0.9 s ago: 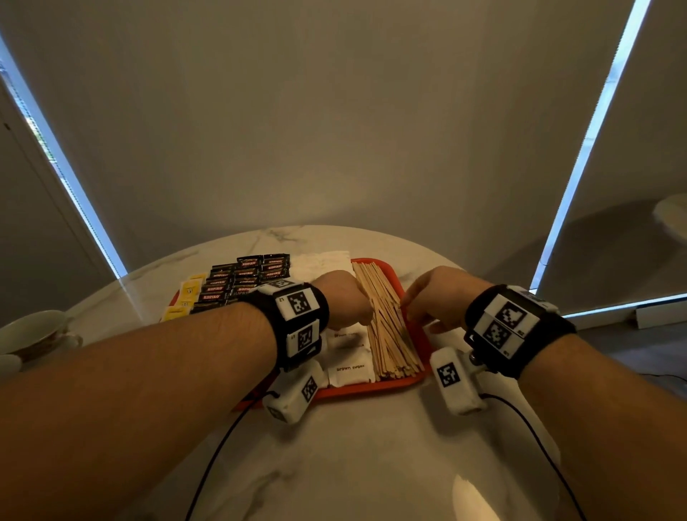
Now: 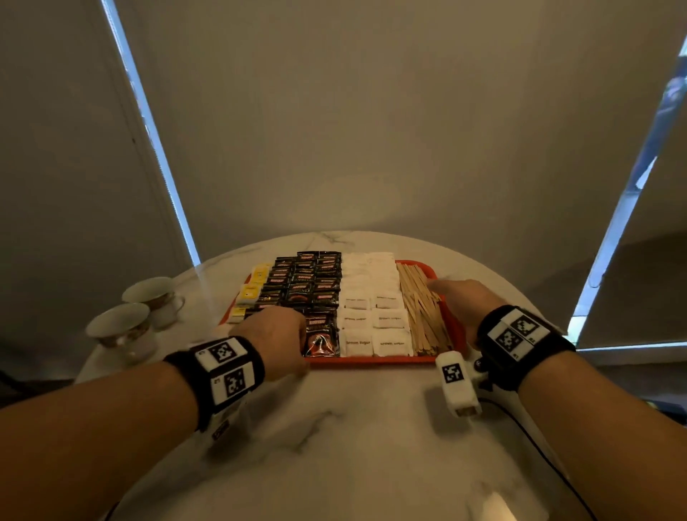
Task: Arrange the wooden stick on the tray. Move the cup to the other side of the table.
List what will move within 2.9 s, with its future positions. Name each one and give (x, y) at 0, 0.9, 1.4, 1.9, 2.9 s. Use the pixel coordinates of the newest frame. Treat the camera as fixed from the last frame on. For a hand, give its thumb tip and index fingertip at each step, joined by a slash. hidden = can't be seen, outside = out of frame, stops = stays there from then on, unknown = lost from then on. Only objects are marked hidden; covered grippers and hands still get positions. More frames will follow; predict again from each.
red tray of sachets: (339, 308) (294, 271) (281, 269) (275, 268) (258, 268)
left hand: (314, 362)/(306, 346) (263, 292)/(260, 290) unknown
right hand: (424, 279)/(429, 294) (368, 254)/(377, 263) (348, 255)/(353, 262) (338, 244)/(342, 247) (167, 294)/(170, 308)

